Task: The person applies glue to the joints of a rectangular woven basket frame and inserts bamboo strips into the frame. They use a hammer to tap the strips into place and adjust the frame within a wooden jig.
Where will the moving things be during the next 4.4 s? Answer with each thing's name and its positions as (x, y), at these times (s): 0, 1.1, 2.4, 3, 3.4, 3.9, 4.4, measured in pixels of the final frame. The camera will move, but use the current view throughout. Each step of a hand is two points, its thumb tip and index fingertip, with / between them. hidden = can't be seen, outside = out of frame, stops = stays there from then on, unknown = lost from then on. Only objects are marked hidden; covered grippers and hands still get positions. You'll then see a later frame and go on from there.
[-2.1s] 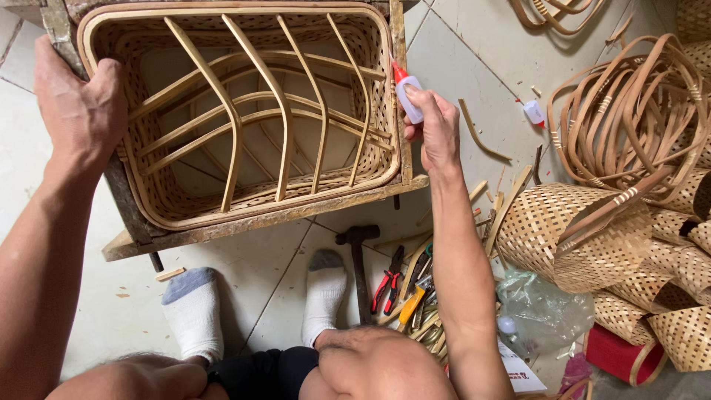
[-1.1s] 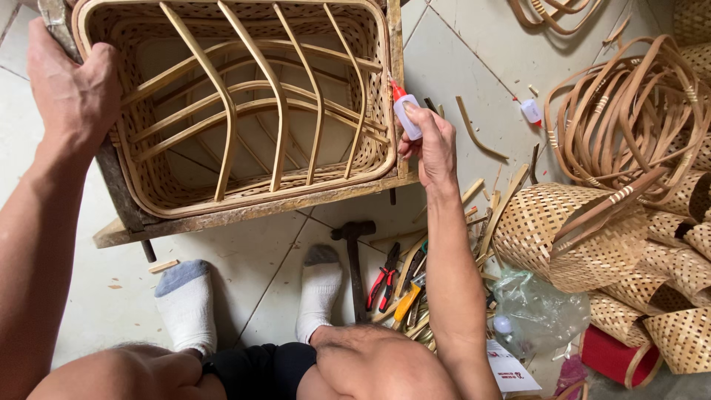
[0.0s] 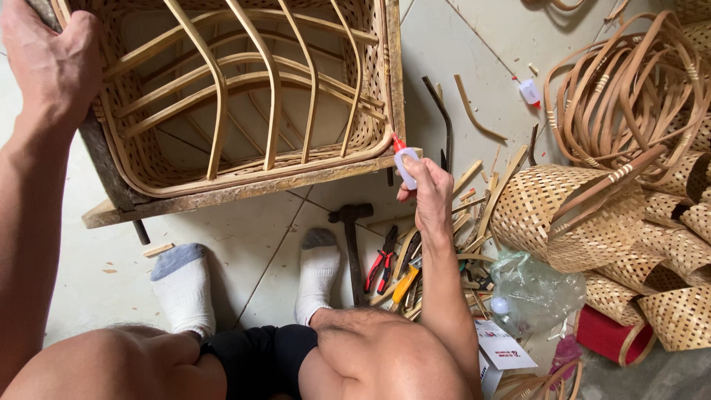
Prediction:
small glue bottle with red nozzle: (407, 163) (407, 166) (355, 183) (329, 183) (316, 188) (273, 190) (233, 203)
left hand: (63, 37)/(55, 22) (96, 31)/(87, 37) (176, 217)/(192, 198) (131, 205)/(67, 168) (140, 205)/(88, 166) (141, 205)/(104, 169) (140, 208)/(111, 171)
right hand: (412, 160)/(402, 171) (410, 180)/(416, 152) (365, 195)/(362, 169) (339, 194)/(333, 170) (321, 197)/(316, 172) (284, 198)/(275, 178) (246, 207)/(234, 191)

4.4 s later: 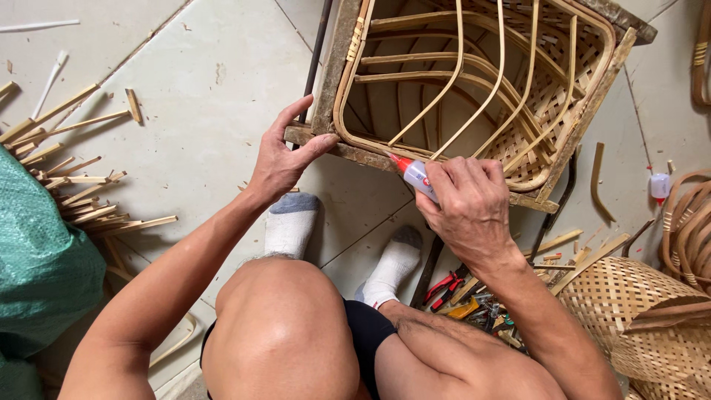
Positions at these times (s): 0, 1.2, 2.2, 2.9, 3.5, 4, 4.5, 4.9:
small glue bottle with red nozzle: (418, 177) (413, 110) (375, 53) (388, 16) hidden hidden hidden outside
right hand: (423, 186)/(429, 168) (424, 106)/(422, 88) (389, 37)/(373, 22) (401, 3)/outside unknown

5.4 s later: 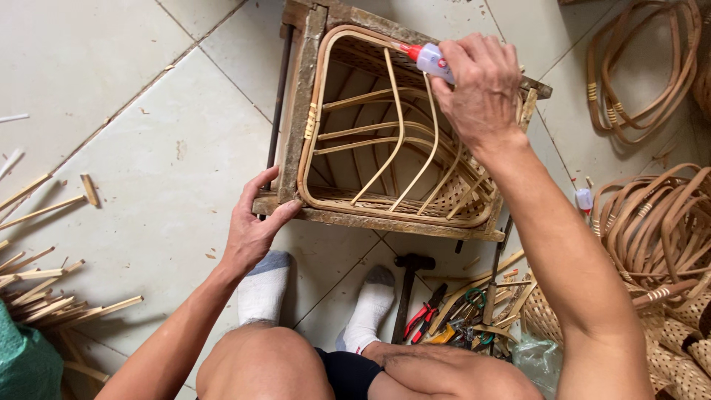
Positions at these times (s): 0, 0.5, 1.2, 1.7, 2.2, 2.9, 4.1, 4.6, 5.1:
small glue bottle with red nozzle: (432, 60) (465, 77) (517, 97) (500, 93) (576, 130) (549, 131) (504, 224) (500, 238) (512, 261)
left hand: (295, 204)/(277, 169) (297, 205)/(279, 170) (295, 201)/(276, 166) (294, 200)/(277, 165) (290, 198)/(273, 162) (284, 193)/(268, 157) (278, 201)/(262, 165) (284, 201)/(268, 165) (259, 213)/(238, 192)
right hand: (439, 74)/(446, 54) (469, 89)/(480, 72) (523, 107)/(532, 89) (506, 104)/(519, 84) (559, 140)/(581, 125) (542, 145)/(560, 131) (512, 222)/(499, 230) (508, 239)/(491, 243) (508, 272)/(527, 253)

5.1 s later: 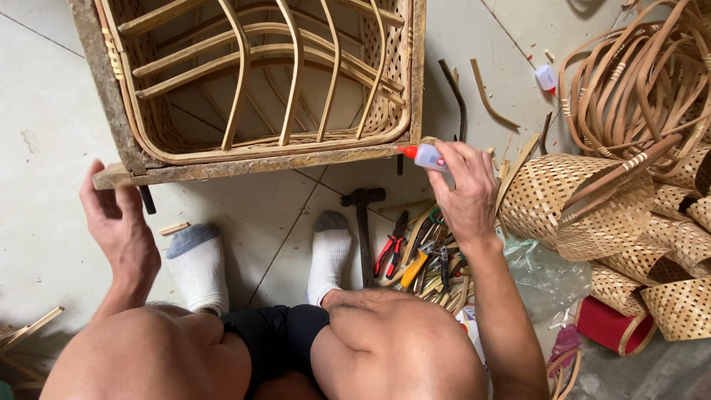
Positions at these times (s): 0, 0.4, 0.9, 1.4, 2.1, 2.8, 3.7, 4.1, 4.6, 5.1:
small glue bottle with red nozzle: (429, 157) (417, 147) (391, 153) (382, 166) (359, 169) (331, 167) (289, 175) (277, 173) (267, 89) (215, 108)
left hand: (132, 185)/(106, 169) (215, 254)/(204, 260) (232, 247)/(217, 254) (234, 248)/(220, 256) (236, 247)/(220, 259) (235, 247)/(219, 259) (238, 249)/(221, 262) (239, 248)/(221, 262) (242, 244)/(223, 260) (243, 243)/(225, 257)
right hand: (430, 170)/(440, 142) (428, 159)/(428, 132) (399, 167)/(397, 141) (384, 175)/(383, 151) (356, 179)/(355, 156) (326, 181)/(319, 157) (275, 188)/(266, 169) (265, 187)/(254, 166) (253, 98)/(217, 75) (191, 99)/(149, 103)

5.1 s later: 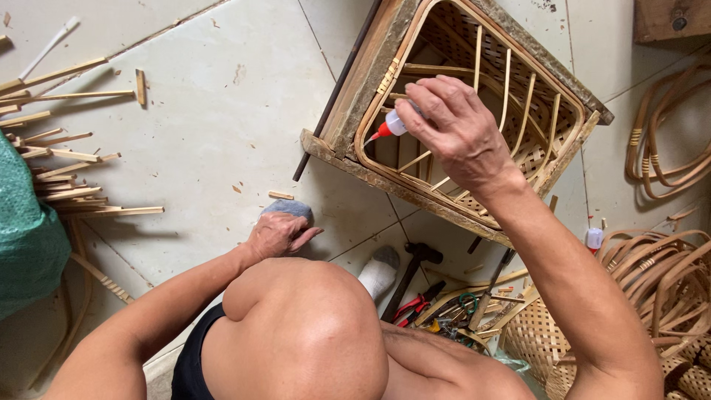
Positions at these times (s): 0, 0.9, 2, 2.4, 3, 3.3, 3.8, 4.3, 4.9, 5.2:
small glue bottle with red nozzle: (394, 123) (429, 54) (571, 286) (545, 238) stops
wooden jig with braced woven basket: (464, 113) (464, 113) (464, 113) (464, 113) (462, 105) (384, 66) outside outside outside outside
right hand: (417, 115)/(398, 101) (448, 41)/(436, 30) (555, 276)/(563, 276) (539, 275)/(559, 283) (488, 228)/(495, 210) (439, 199)/(443, 188) (301, 170)/(304, 117) (424, 131)/(455, 77) (393, 55)/(399, 45) outside

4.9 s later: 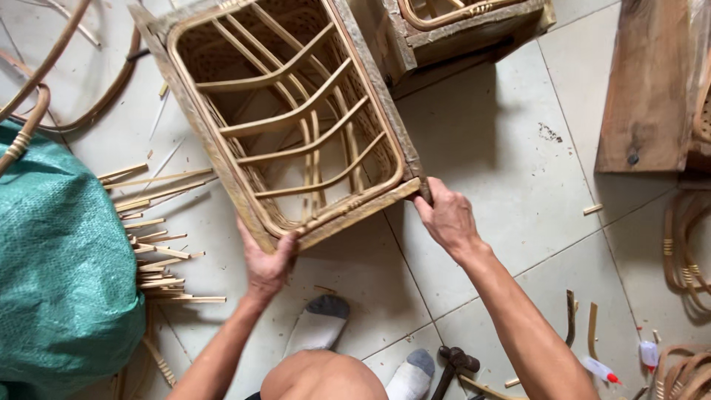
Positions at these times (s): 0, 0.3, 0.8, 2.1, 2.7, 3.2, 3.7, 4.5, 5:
wooden jig with braced woven basket: (283, 111) (269, 59) (253, 41) (410, 167) stops
wooden jig with braced woven basket: (461, 28) (461, 28) (461, 28) (521, 28) (536, 212) (488, 241) (455, 224) (458, 232) (446, 207)
left hand: (295, 233)/(246, 201) (242, 152)/(180, 113) (313, 129)/(303, 96) (460, 55)/(458, 32) (401, 262)/(411, 240) (387, 298)/(409, 281) (395, 301)/(414, 283) (376, 300)/(395, 280) (388, 299)/(407, 276)
right hand: (422, 196)/(427, 188) (373, 154)/(392, 119) (429, 297)/(427, 270) (383, 348)/(385, 342) (373, 343)/(376, 338) (470, 312)/(481, 294) (487, 286)/(478, 266) (466, 307)/(484, 294) (466, 298)/(479, 282)

